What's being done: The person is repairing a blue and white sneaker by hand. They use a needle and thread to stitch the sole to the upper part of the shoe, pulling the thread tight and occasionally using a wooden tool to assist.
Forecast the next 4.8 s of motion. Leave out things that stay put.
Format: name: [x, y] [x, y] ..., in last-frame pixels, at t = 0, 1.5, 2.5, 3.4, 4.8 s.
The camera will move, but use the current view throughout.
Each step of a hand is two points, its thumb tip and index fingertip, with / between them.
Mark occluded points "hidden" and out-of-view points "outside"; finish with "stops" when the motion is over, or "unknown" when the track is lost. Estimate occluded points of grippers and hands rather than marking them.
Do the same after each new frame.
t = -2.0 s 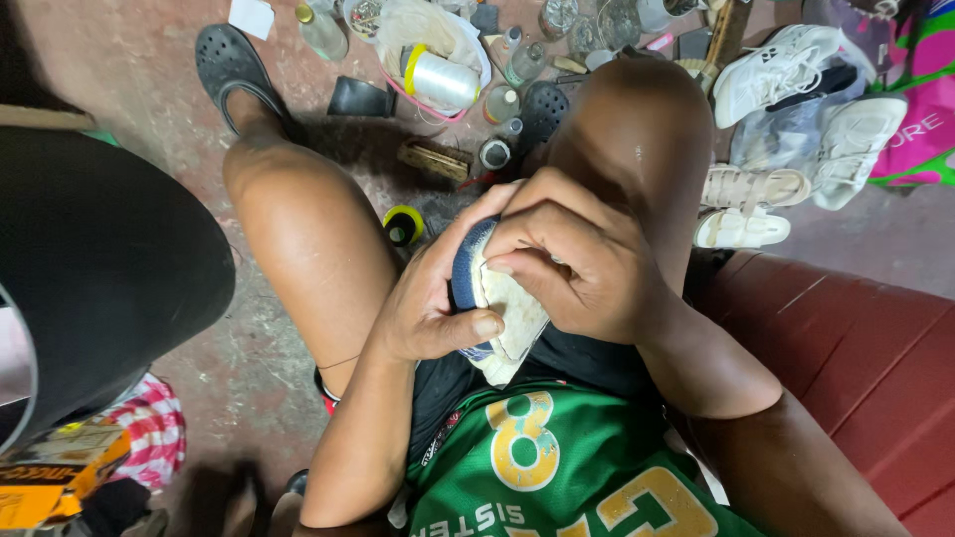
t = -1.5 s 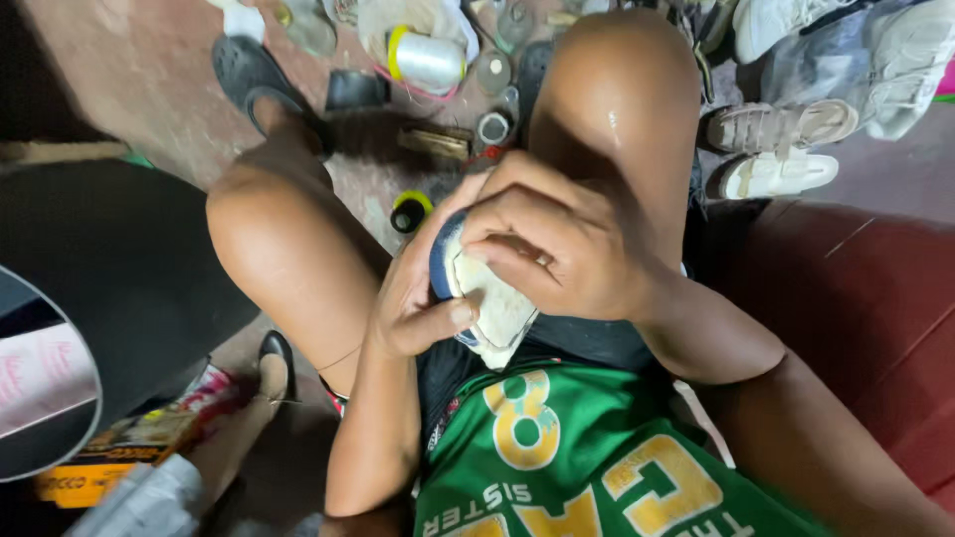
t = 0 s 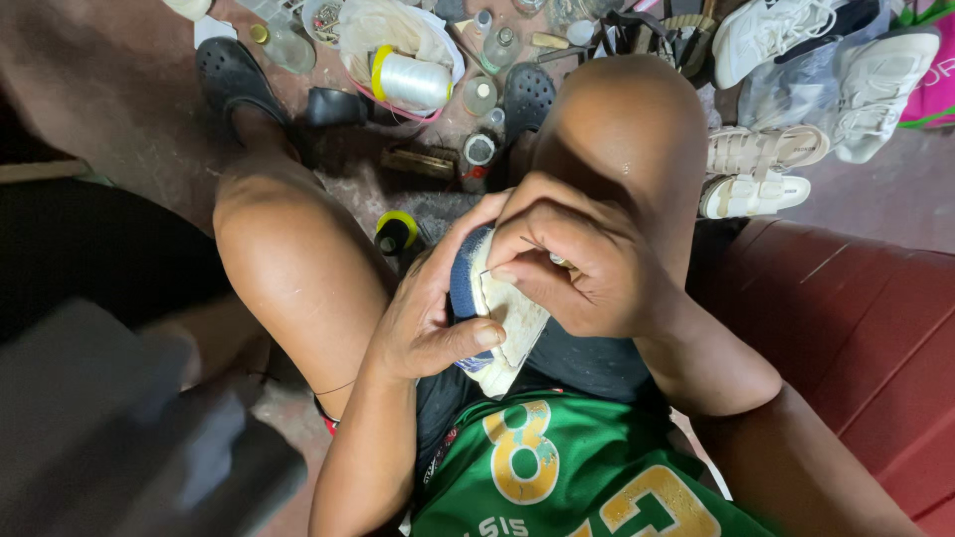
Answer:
blue and white sneaker: [497, 310] [487, 314] [531, 307] [490, 347] [484, 335]
wooden-handled stitching awl: [555, 261] [549, 272] [562, 322] [495, 357] [490, 349]
left hand: [500, 336]/[500, 199] [487, 343]/[487, 209] [566, 384]/[514, 223] [465, 414]/[502, 246] [466, 400]/[484, 247]
right hand: [499, 264]/[501, 257] [505, 284]/[501, 277] [590, 322]/[573, 303] [536, 362]/[502, 353] [548, 362]/[497, 345]

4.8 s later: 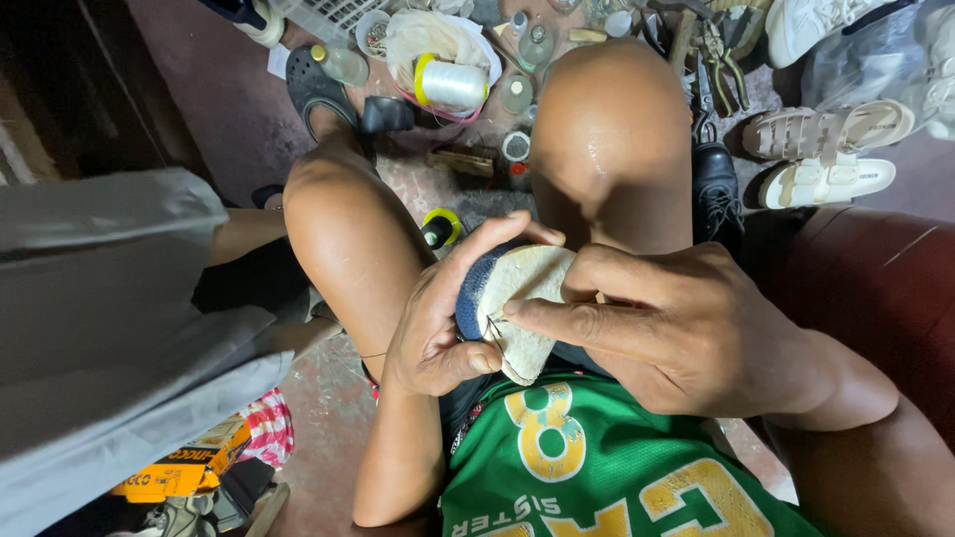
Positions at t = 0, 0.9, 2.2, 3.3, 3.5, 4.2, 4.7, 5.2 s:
blue and white sneaker: [510, 306] [559, 291] [601, 283] [582, 266] [584, 266] [571, 282] [552, 297] [544, 293]
wooden-handled stitching awl: [515, 318] [590, 307] hidden [635, 281] [644, 279] [678, 269] [702, 262] [735, 270]
black thread: [373, 355] [373, 355] [373, 355] [373, 355] [373, 355] [373, 355] [373, 355] [356, 345]
left hand: [490, 365]/[514, 222] [608, 358]/[570, 197] [634, 327]/[622, 211] [617, 296]/[596, 194] [627, 295]/[600, 194] [548, 290]/[530, 202] [441, 370]/[432, 321] [433, 347]/[431, 349]
right hand: [574, 334]/[520, 312] [678, 357]/[611, 295] [691, 349]/[656, 292] [695, 336]/[656, 281] [694, 337]/[658, 286] [680, 311]/[656, 289] [680, 293]/[669, 245] [441, 410]/[415, 340]

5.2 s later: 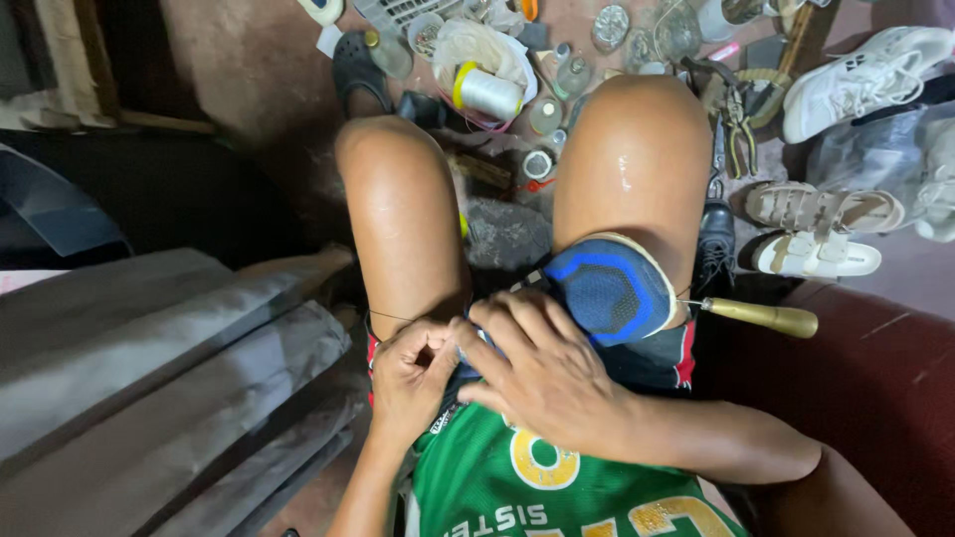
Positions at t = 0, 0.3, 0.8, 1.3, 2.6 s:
blue and white sneaker: [582, 301] [581, 302] [591, 311] [563, 311] [607, 263]
black thread: [394, 316] [392, 325] [469, 344] hidden hidden
left hand: [457, 337]/[454, 339] [460, 344]/[453, 346] [437, 360]/[425, 364] [379, 351]/[377, 342] [488, 329]/[492, 319]
right hand: [468, 394]/[460, 319] [479, 375]/[469, 315] [504, 338]/[502, 309] [507, 311]/[505, 289] [507, 318]/[507, 278]

